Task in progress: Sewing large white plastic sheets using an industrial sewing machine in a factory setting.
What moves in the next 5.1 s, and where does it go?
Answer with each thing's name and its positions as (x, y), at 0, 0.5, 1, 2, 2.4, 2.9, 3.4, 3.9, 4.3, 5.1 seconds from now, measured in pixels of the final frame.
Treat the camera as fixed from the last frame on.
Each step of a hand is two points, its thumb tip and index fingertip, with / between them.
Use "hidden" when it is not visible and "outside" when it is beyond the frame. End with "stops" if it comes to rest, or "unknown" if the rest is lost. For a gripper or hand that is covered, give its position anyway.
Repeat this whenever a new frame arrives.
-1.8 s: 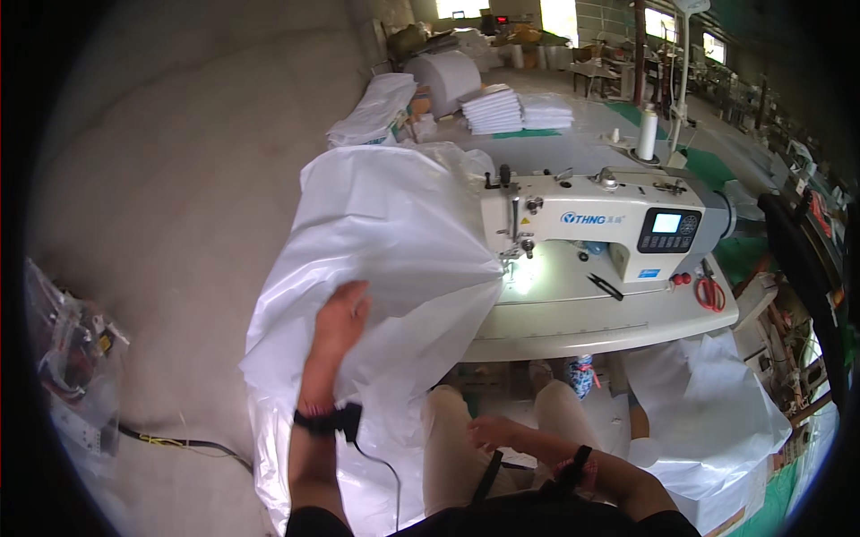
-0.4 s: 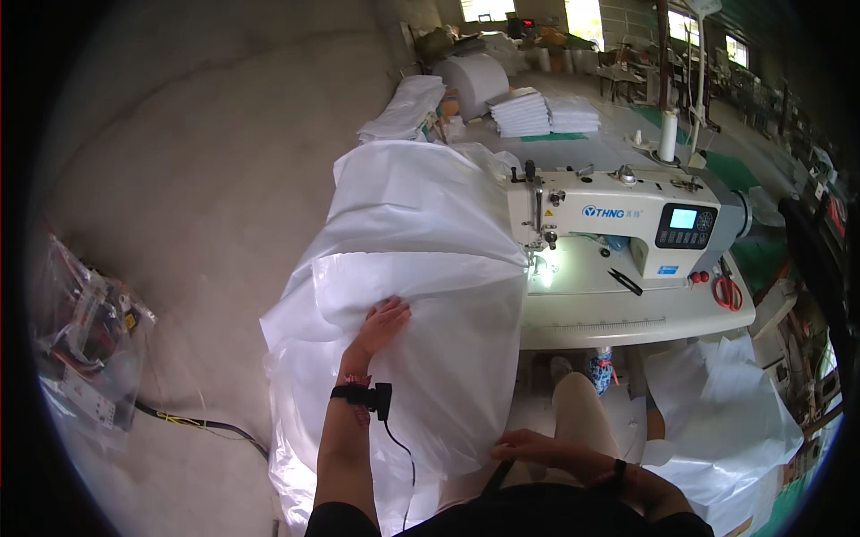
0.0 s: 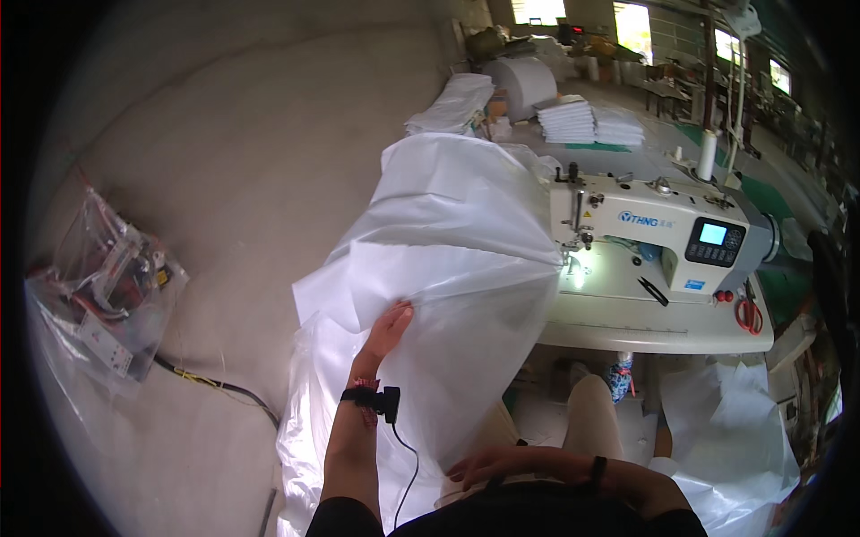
large white plastic sheet with clear liner: (423, 322) (415, 328) (418, 324) (439, 313) (438, 316) (431, 334) (422, 329) (434, 306) (460, 285) (479, 292)
left hand: (412, 313)/(414, 308) (357, 432)/(343, 428) (214, 305)/(204, 301) (431, 303)/(419, 287) (481, 404)/(476, 400) (510, 473)/(515, 464) (422, 296)/(425, 281) (395, 294)/(394, 287) (402, 314)/(394, 296) (510, 446)/(502, 440)
right hand: (473, 476)/(465, 479) (485, 418)/(484, 422) (520, 454)/(511, 451) (523, 447)/(518, 446) (527, 423)/(520, 423) (514, 438)/(509, 446) (515, 478)/(513, 480) (512, 482)/(505, 485) (498, 478)/(496, 482) (486, 480)/(487, 481)

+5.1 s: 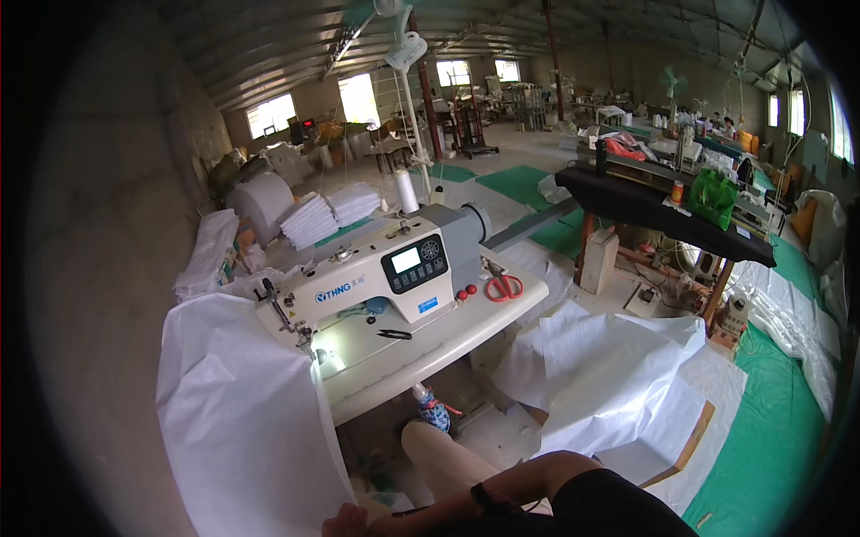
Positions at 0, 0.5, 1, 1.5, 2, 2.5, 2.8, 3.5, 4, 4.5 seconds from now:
large white plastic sheet with clear liner: (249, 416) (248, 421) (248, 452) (247, 447) (243, 434) (240, 423) (240, 412) (240, 407) (241, 390) (240, 378)
left hand: (364, 516)/(357, 515) (348, 531)/(342, 532) outside outside/(395, 535) (383, 528)/(382, 528) (359, 484)/(357, 487) (352, 464)/(351, 466) (261, 452)/(244, 441) (240, 414)/(229, 403) (234, 429)/(224, 422)
right hand: outside outside outside (330, 384)/(336, 378) (343, 408)/(341, 391) (340, 419)/(340, 397) (338, 419)/(340, 395) (337, 410)/(335, 391) (326, 387)/(332, 386) (339, 485)/(351, 487)

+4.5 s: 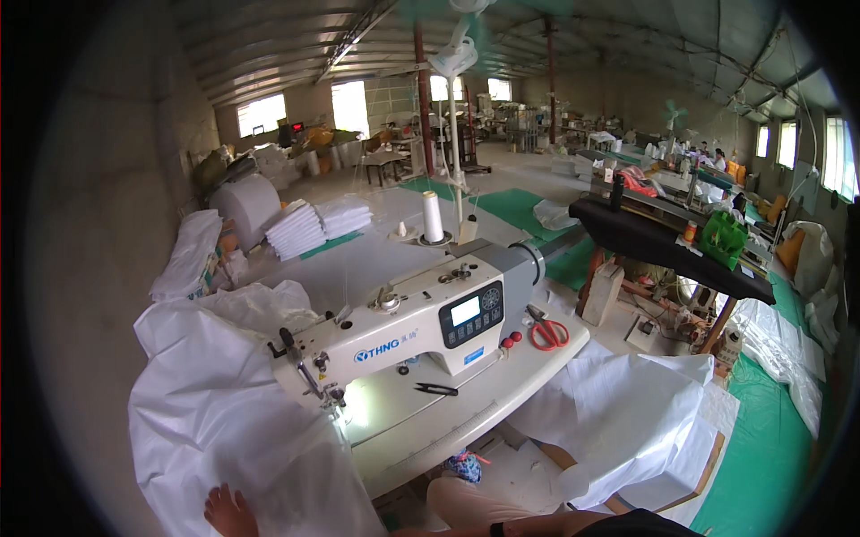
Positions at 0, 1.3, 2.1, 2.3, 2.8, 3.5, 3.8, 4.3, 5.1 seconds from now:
large white plastic sheet with clear liner: (242, 436) (251, 485) (249, 472) (252, 468) (252, 486) (247, 484) (238, 480) (243, 463) (241, 464)
left hand: (240, 496)/(227, 486) outside (242, 497)/(219, 494) (234, 488)/(212, 485) (394, 516)/(386, 517) (410, 515)/(407, 520) (370, 505)/(361, 502) (268, 462)/(267, 453) (177, 459)/(176, 453)
right hand: outside outside outside outside outside (361, 443)/(366, 434) (358, 447)/(363, 441) (352, 439)/(356, 434) (358, 443)/(351, 424)

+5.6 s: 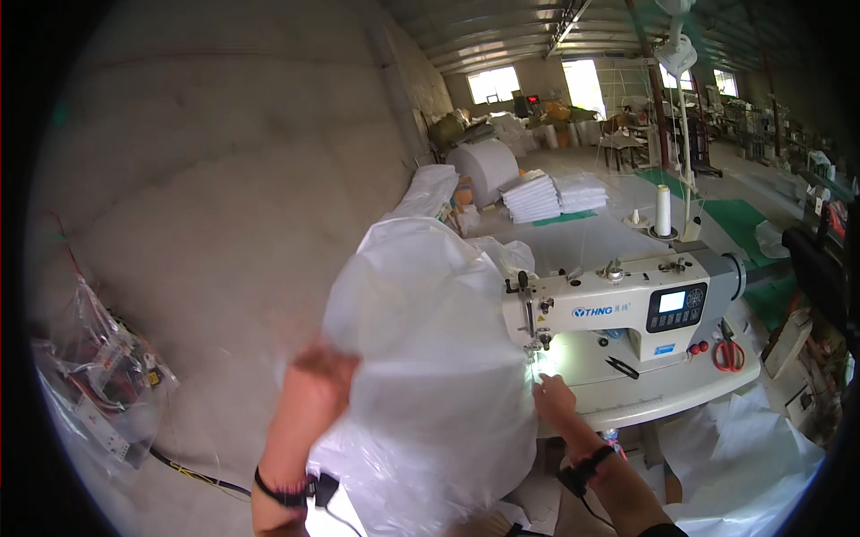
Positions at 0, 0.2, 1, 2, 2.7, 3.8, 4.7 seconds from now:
large white plastic sheet with clear liner: (423, 376) (407, 380) (418, 419) (417, 414) (394, 384) (413, 416) (410, 415)
left hand: (340, 378)/(351, 371) (450, 535)/(453, 522) (369, 380)/(358, 367) (423, 380)/(412, 368) (420, 415)/(419, 408) (421, 396)/(413, 382) (507, 498)/(499, 500)
right hand: (537, 388)/(542, 378) (521, 443)/(515, 442) (524, 502)/(517, 502) (534, 463)/(531, 465) (457, 441)/(453, 436) outside (498, 482)/(496, 489)

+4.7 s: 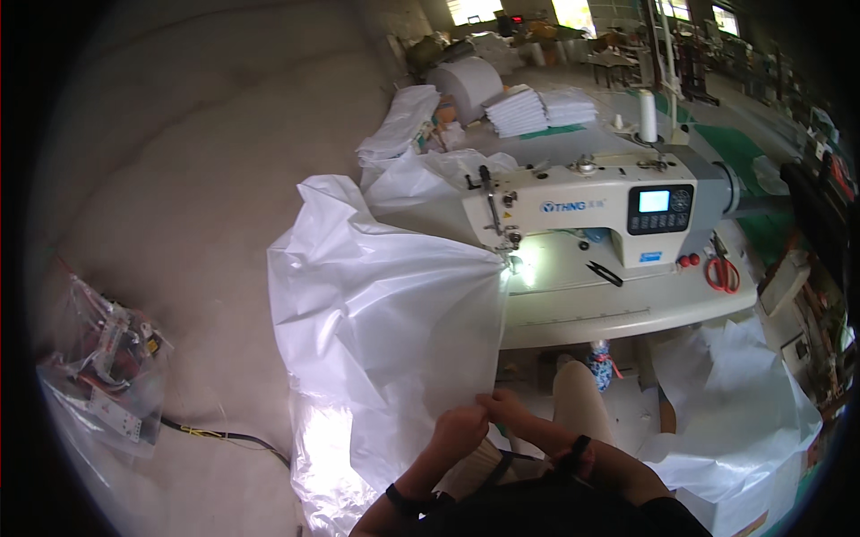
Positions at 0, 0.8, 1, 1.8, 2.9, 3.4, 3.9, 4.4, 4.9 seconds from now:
large white plastic sheet with clear liner: (383, 329) (392, 322) (394, 326) (394, 325) (390, 330) (388, 320) (394, 309) (398, 293) (397, 289)
left hand: (486, 417)/(478, 418) (476, 404)/(474, 401) (481, 395)/(479, 392) (513, 385)/(508, 384) (509, 383)/(507, 380) (505, 361)/(503, 359) (401, 334)/(385, 322) (404, 305)/(395, 289) (399, 290)/(393, 275)
right hand: (478, 399)/(478, 406) (465, 402)/(459, 397) (487, 413)/(484, 413) (511, 281)/(521, 277) (512, 336)/(518, 318) (511, 325)/(517, 308) (509, 289)/(516, 285) (470, 407)/(473, 399) (433, 417)/(432, 407)

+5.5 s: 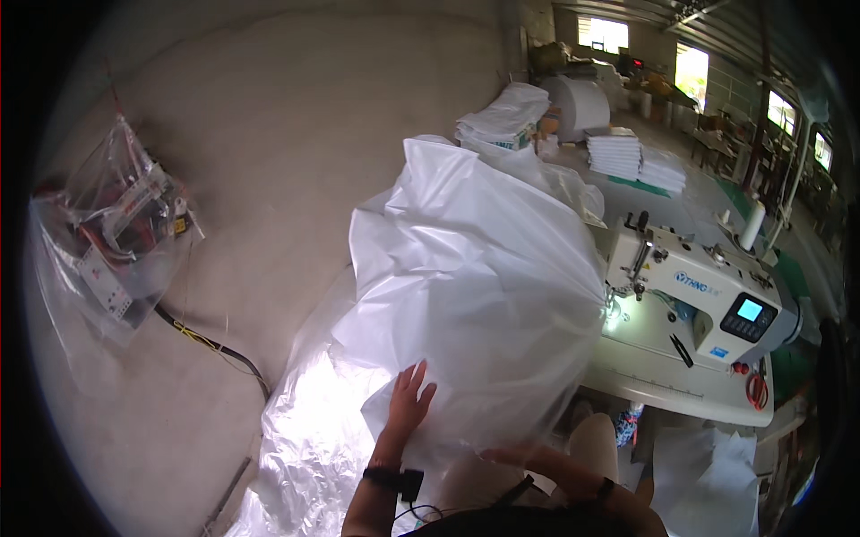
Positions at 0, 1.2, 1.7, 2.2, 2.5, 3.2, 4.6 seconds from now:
large white plastic sheet with clear liner: (457, 309) (469, 326) (466, 323) (447, 314) (431, 337) (438, 357) (468, 323)
left hand: (433, 386)/(423, 362) (434, 307)/(430, 296) (524, 479)/(538, 467) (400, 429)/(403, 421) (437, 489)/(436, 489) (370, 488)/(371, 493) (339, 316)/(343, 293)
right hand: (484, 459)/(478, 438) (548, 496)/(538, 495) (485, 411)/(479, 412) (468, 451)/(456, 451) (470, 450)/(470, 443) (478, 450)/(476, 440) (461, 464)/(459, 464)

